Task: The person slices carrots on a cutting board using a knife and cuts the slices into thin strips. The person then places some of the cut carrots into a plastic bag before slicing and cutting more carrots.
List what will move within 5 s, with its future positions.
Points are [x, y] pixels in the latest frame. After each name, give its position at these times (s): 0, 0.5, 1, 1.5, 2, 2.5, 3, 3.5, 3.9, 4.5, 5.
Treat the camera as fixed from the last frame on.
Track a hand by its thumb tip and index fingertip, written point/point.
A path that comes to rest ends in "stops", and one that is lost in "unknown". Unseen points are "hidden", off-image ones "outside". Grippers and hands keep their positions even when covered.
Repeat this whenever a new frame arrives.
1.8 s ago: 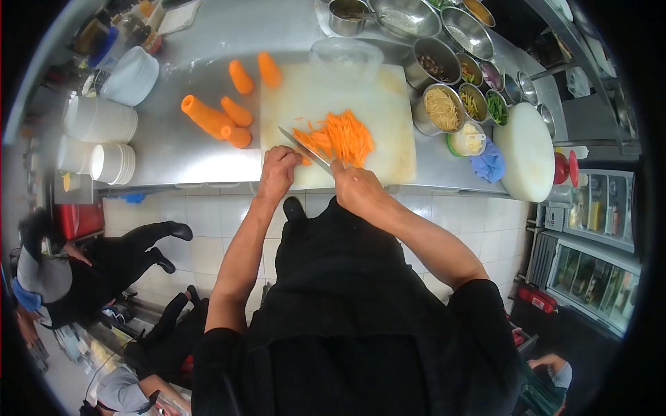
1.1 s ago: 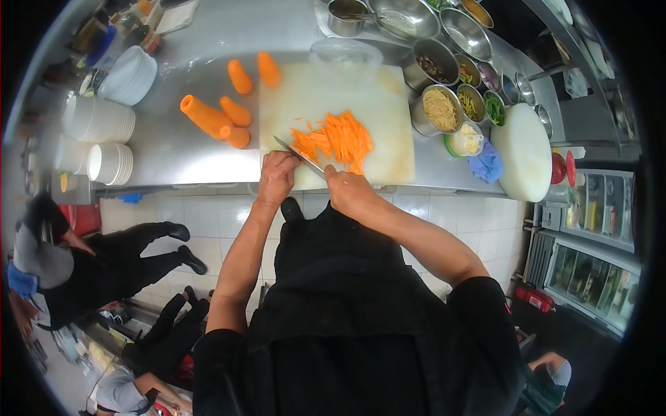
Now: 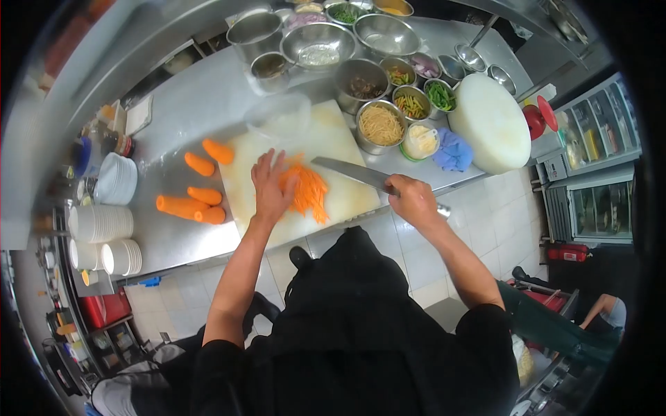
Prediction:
steel cleaver knife: [359, 174] [354, 168] [356, 178] [345, 214] [315, 235] [293, 189] [340, 138] [341, 179] [341, 179] [334, 140] [312, 169]
clear plastic bag: [279, 119] [274, 132] [279, 127] [266, 124] [266, 124] [266, 124] [266, 124] [268, 122] stops
pile of thin carrot strips: [305, 190] [305, 190] [305, 190] [297, 184] [283, 183] [281, 127] [277, 118] [269, 130] [268, 122] stops
left hand: [301, 180]/[290, 154] [274, 148]/[274, 139] [277, 142]/[276, 129] [325, 203]/[283, 176] [301, 195]/[281, 183] [284, 136]/[267, 118] [277, 131]/[263, 118] [250, 136]/[245, 142] [242, 133]/[238, 132] [284, 179]/[273, 159] [256, 153]/[256, 146]
right hand: [393, 191]/[392, 184] [377, 192]/[375, 184] [376, 198]/[376, 193] [359, 230]/[360, 227] [323, 238]/[322, 228] [301, 179]/[301, 177] [347, 178]/[341, 161] [289, 110]/[293, 107] [294, 104]/[300, 101] [350, 183]/[349, 161] [349, 198]/[336, 180]

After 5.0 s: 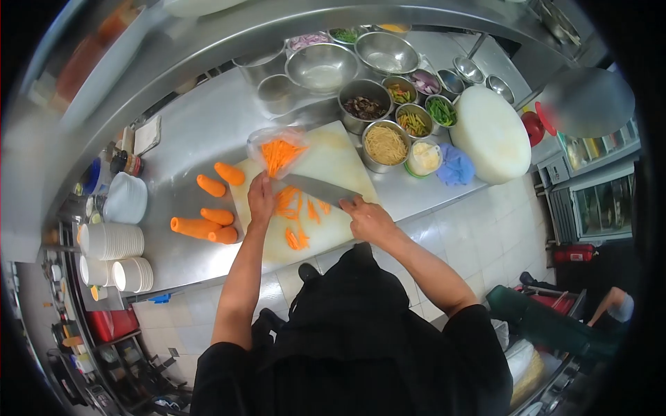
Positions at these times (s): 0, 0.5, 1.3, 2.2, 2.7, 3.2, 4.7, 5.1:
steel cleaver knife: [323, 191] [361, 193] [363, 198] [315, 248] [310, 178] [361, 182] [308, 222] [309, 230]
pile of thin carrot strips: [279, 154] [279, 154] [279, 154] [279, 154] [279, 154] [282, 140] [278, 147] [278, 147]
peeled carrot piece: [229, 174] [229, 174] [229, 174] [229, 174] [229, 174] [229, 174] [290, 223] [289, 224]
left hand: [267, 176]/[266, 168] [295, 203]/[292, 184] [293, 189]/[292, 182] [307, 219]/[298, 205] [285, 129]/[280, 124] [255, 109]/[253, 105] [300, 228]/[299, 222] [300, 226]/[300, 222]
right hand: [357, 216]/[344, 200] [394, 215]/[381, 198] [391, 221]/[378, 203] [327, 260]/[327, 266] [320, 196]/[324, 202] [369, 211]/[368, 217] [335, 243]/[339, 237] [348, 251]/[350, 246]

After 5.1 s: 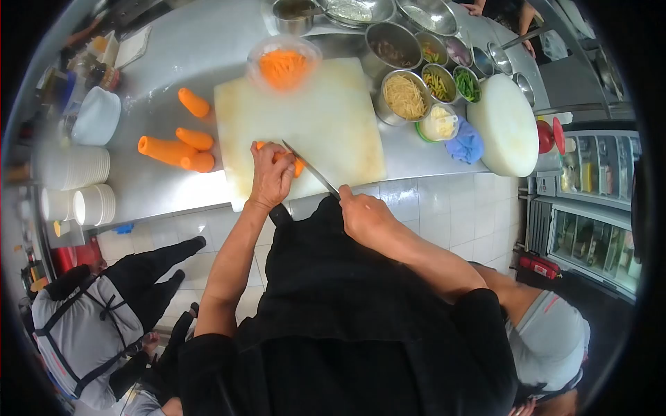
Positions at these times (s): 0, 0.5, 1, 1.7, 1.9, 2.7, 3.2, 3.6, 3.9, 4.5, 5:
steel cleaver knife: [314, 172] [302, 161] [308, 164] [298, 164] [311, 176] [312, 179] [298, 166] [290, 161] [296, 164] [292, 165] [292, 168]
right hand: [346, 203]/[350, 198] [335, 191]/[334, 182] [343, 194]/[342, 186] [333, 192]/[331, 184] [346, 206]/[347, 199] [344, 209]/[348, 203] [332, 195]/[333, 189] [324, 194]/[322, 185] [327, 192]/[329, 186] [321, 189]/[322, 183] [324, 197]/[322, 189]

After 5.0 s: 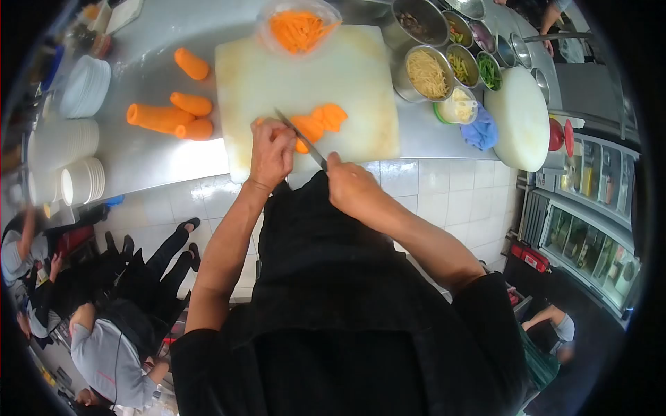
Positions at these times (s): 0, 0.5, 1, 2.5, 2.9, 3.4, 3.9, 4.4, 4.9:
steel cleaver knife: [304, 140] [316, 152] [301, 137] [305, 148] [290, 136] [301, 148] [288, 134] [280, 130] [286, 137]
peeled carrot piece: [281, 135] [281, 136] [280, 136] [273, 136] [274, 136] [273, 135] [269, 134] stops
left hand: [291, 137]/[293, 133] [290, 136]/[291, 132] [287, 135]/[288, 131] [279, 135]/[280, 130] [277, 136]/[280, 132] [275, 134]/[279, 129] [272, 133]/[275, 127] [268, 133]/[272, 129] [266, 132]/[271, 127]
right hand: [338, 175]/[335, 165] [347, 186]/[355, 183] [331, 168]/[337, 162] [336, 177]/[344, 174] [319, 166]/[320, 158] [342, 179]/[339, 169] [320, 164]/[320, 154] [313, 164]/[312, 153] [326, 167]/[325, 156]

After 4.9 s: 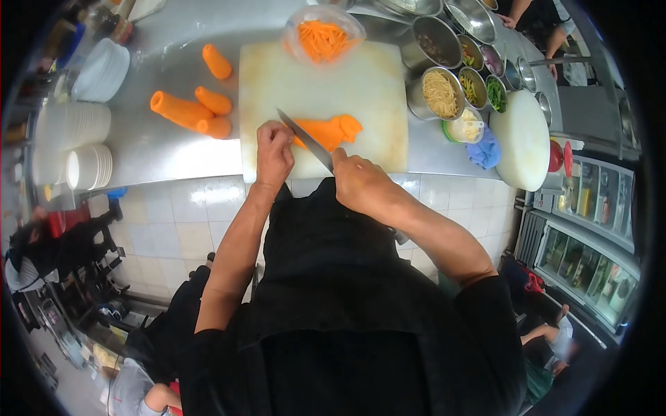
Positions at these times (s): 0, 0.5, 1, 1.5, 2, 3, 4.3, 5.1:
steel cleaver knife: [309, 142] [303, 137] [297, 134] [300, 139] [297, 134] [300, 138] [299, 142] [342, 135]
left hand: [286, 136]/[292, 132] [279, 134]/[285, 129] [276, 132]/[282, 128] [276, 136]/[284, 130] [275, 132]/[282, 128] [273, 132]/[281, 128] [273, 132]/[280, 128] [282, 134]/[292, 122]
right hand: [346, 174]/[345, 164] [337, 164]/[335, 155] [328, 163]/[327, 156] [334, 169]/[333, 160] [334, 162]/[331, 150] [334, 165]/[331, 155] [332, 169]/[332, 162] [361, 167]/[368, 160]

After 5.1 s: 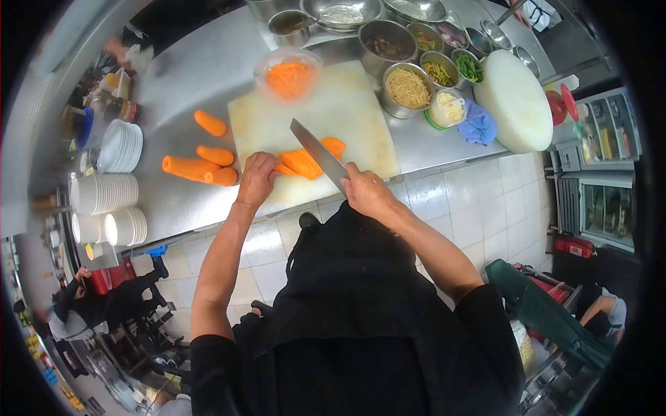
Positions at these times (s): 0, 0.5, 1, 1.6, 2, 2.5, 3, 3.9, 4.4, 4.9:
steel cleaver knife: [321, 156] [304, 170] [328, 155] [315, 162] [311, 163] [312, 162] [310, 164] [306, 166] stops
peeled carrot piece: [281, 167] [277, 170] [296, 166] [306, 171] [307, 169] [310, 169] [311, 171] [306, 173] stops
left hand: [275, 169]/[279, 157] [280, 176]/[274, 163] [297, 171]/[290, 152] [313, 184]/[300, 155] [315, 180]/[299, 159] [308, 172]/[305, 164] [303, 168]/[306, 166] [299, 170]/[302, 169] stops
right hand: [345, 179]/[351, 171] [327, 184]/[331, 175] [354, 175]/[353, 164] [345, 190]/[343, 180] [343, 190]/[342, 183] [345, 188]/[342, 179] [343, 184]/[340, 176] [340, 187]/[337, 178] stops

